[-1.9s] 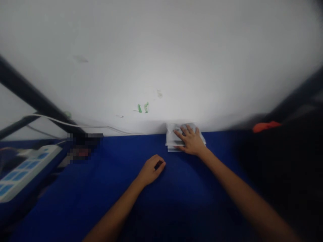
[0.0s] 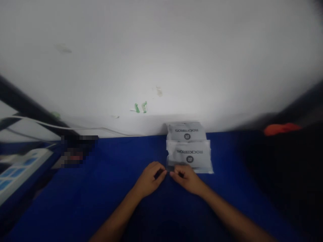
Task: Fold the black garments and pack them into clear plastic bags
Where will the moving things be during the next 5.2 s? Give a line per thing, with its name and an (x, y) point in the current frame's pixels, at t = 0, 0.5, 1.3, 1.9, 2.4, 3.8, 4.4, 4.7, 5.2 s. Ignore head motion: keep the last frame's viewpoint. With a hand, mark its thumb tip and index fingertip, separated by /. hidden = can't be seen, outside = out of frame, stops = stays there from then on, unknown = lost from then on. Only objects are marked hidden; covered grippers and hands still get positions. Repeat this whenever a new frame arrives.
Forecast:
frosted Rockbros plastic bag: (190, 156) (190, 156) (190, 156) (190, 163) (189, 170) (185, 229) (153, 193) (162, 199) (171, 210)
left hand: (165, 171)/(165, 174) (165, 171)/(165, 174) (167, 174)/(170, 167) (168, 176)/(170, 171) (161, 164)/(158, 172) (174, 186)/(169, 190) (146, 160)/(144, 164) (153, 164)/(151, 167) (162, 168)/(161, 174)
right hand: (170, 173)/(180, 180) (170, 173)/(180, 180) (170, 174)/(180, 181) (202, 149)/(208, 157) (204, 157)/(201, 156) (170, 177)/(172, 180) (180, 186)/(180, 185) (179, 179)/(172, 180) (176, 186)/(169, 179)

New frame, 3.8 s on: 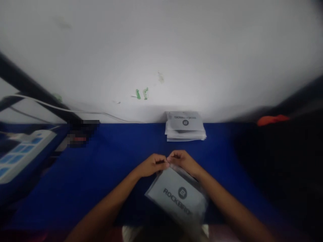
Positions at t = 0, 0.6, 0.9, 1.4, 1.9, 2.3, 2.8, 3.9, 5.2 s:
frosted Rockbros plastic bag: (178, 196) (152, 170) (159, 175) (167, 183) (166, 184) (180, 143) (165, 137) (149, 131) (148, 131)
black garment: hidden hidden hidden hidden hidden (185, 144) (175, 154) (171, 183) (164, 167)
left hand: (170, 165)/(166, 169) (146, 144)/(144, 147) (152, 147)/(151, 150) (161, 151)/(160, 156) (158, 149)/(158, 153) (160, 149)/(161, 149) (149, 141)/(151, 142) (134, 134)/(129, 132) (134, 155)/(131, 151)
right hand: (167, 158)/(169, 162) (176, 166)/(176, 165) (175, 160)/(169, 160) (172, 165)/(166, 160) (166, 178)/(164, 177) (185, 148)/(184, 141) (178, 151)/(177, 143) (175, 181)/(167, 174) (191, 166)/(186, 158)

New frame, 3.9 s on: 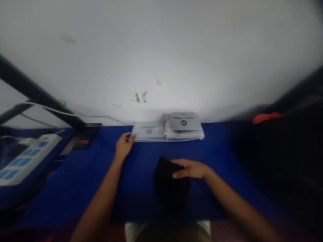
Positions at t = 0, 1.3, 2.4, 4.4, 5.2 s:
frosted Rockbros plastic bag: (184, 122) (184, 122) (184, 122) hidden (170, 201)
black garment: (171, 180) (165, 167) (170, 164) (163, 203) (163, 203)
left hand: (135, 135)/(130, 133) (135, 154)/(132, 151) (155, 147)/(155, 146) (156, 146)/(157, 146) (167, 154)/(166, 158)
right hand: (174, 178)/(167, 172) (190, 164)/(186, 157) (197, 146)/(199, 142) unknown

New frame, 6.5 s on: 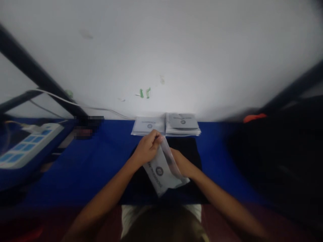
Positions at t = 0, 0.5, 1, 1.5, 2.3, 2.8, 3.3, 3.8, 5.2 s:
frosted Rockbros plastic bag: (163, 169) (174, 141) (159, 135) (147, 125) (151, 124) stops
black garment: hidden (178, 142) (168, 157) (171, 169) (173, 165) (180, 162) (187, 166) (166, 165) (169, 165)
left hand: (161, 137)/(160, 139) (158, 155)/(160, 158) (142, 135)/(142, 134) (138, 135)/(136, 137) (163, 145)/(160, 139) (176, 159)/(172, 153) (181, 158)/(184, 153) (131, 158)/(135, 152) (162, 144)/(159, 142)
right hand: (161, 165)/(156, 159) (177, 139)/(177, 134) (174, 150)/(173, 148) (177, 169)/(174, 165) (182, 166)/(176, 157) (190, 153)/(188, 151) (192, 152)/(187, 152) (195, 160)/(194, 151) (193, 141)/(193, 143)

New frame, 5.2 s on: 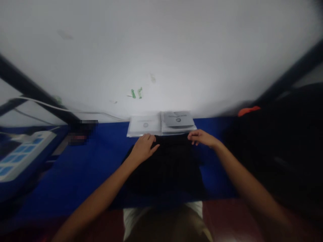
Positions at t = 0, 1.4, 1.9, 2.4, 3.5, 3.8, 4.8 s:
frosted Rockbros plastic bag: (178, 120) (178, 120) (178, 120) (181, 121) (164, 168) (152, 159) (168, 137)
left hand: (158, 144)/(155, 142) (150, 170)/(153, 163) (167, 183)/(167, 173) (149, 139)/(149, 139) (155, 138)/(153, 144) (145, 133)/(143, 139) (153, 147)/(153, 144)
right hand: (189, 138)/(189, 141) (188, 159)/(188, 154) (190, 125)/(194, 128) (202, 118)/(203, 119) (166, 149)/(172, 152) (173, 155)/(174, 155) (172, 136)/(172, 134)

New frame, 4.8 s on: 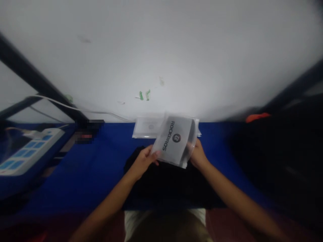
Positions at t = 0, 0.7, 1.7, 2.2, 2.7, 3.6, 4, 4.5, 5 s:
frosted Rockbros plastic bag: (175, 140) (163, 129) (150, 128) stops
black garment: (179, 141) (175, 153) (184, 161) (194, 169) (167, 170) (171, 170) stops
left hand: (160, 150)/(159, 147) (151, 139)/(150, 141) (173, 156)/(171, 149) (194, 164)/(194, 160) (126, 162)/(127, 154) (159, 146)/(156, 145) (158, 161)/(155, 160) (154, 187)/(152, 189) (176, 185)/(179, 160)
right hand: (179, 140)/(179, 137) (180, 148)/(178, 144) (194, 152)/(186, 148) (198, 147)/(189, 150) (195, 161)/(192, 152) (195, 146)/(194, 146) (192, 162)/(193, 160) (206, 197)/(205, 195) (195, 133)/(200, 136)

